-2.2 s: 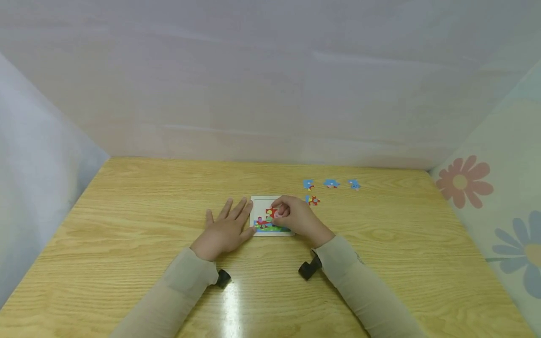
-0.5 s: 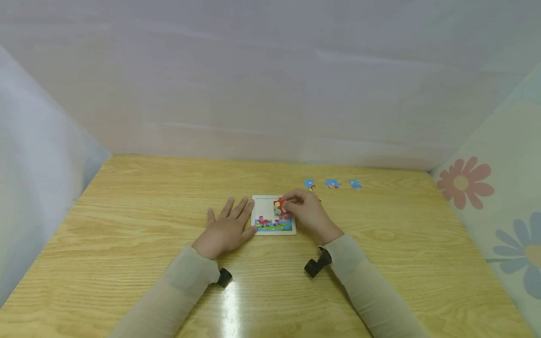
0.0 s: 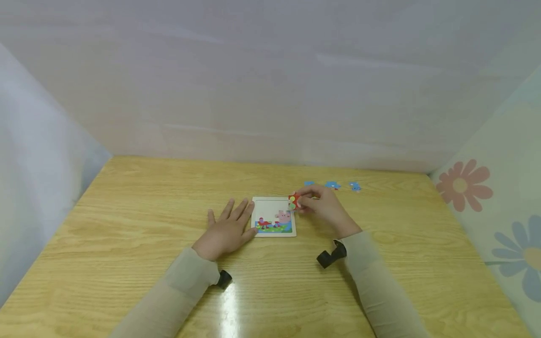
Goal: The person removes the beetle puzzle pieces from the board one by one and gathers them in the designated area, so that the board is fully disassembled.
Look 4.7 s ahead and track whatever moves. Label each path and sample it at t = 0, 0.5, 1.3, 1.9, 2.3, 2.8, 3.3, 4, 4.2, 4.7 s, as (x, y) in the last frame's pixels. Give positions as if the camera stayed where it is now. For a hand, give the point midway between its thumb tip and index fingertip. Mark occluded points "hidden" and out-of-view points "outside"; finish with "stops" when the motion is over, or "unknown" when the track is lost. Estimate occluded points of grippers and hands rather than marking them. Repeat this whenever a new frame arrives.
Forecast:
red and yellow puzzle piece: (294, 202) (316, 196) (338, 199) stops
right hand: (290, 198) (314, 194) (333, 196) (334, 197) (333, 195) (313, 194) (290, 206) (281, 217) stops

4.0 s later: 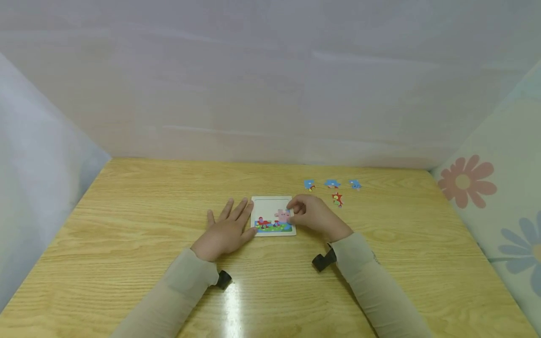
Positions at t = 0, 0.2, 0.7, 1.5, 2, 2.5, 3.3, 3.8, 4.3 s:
right hand: (281, 216) (281, 217) (280, 216) (280, 215) (280, 210) (281, 209) (278, 207) (285, 201) unknown

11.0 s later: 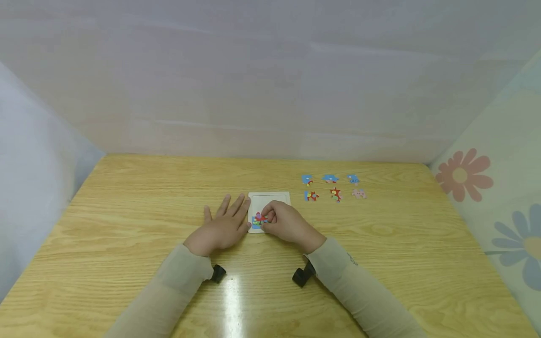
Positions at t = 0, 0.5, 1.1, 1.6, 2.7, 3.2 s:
corner puzzle piece with red and magenta pattern: (258, 221) (257, 221) (259, 221) (263, 217) (299, 209) hidden
right hand: (255, 222) (254, 222) (255, 224) (259, 216) (293, 207) unknown

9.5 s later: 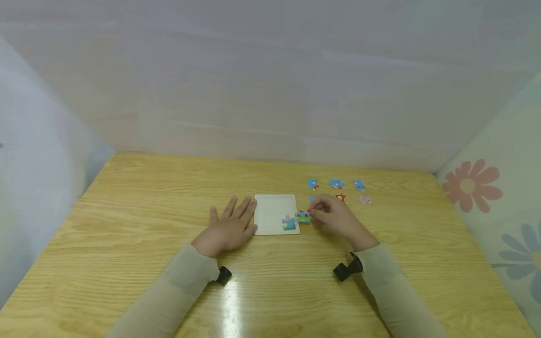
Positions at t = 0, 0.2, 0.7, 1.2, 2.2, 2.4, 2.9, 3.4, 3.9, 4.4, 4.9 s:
green and purple edge puzzle piece: (303, 217) (313, 216) (328, 217) (339, 218) stops
right hand: (303, 212) (313, 210) (326, 212) (338, 213) (339, 213) (338, 213) (328, 206) (304, 219) (289, 224) stops

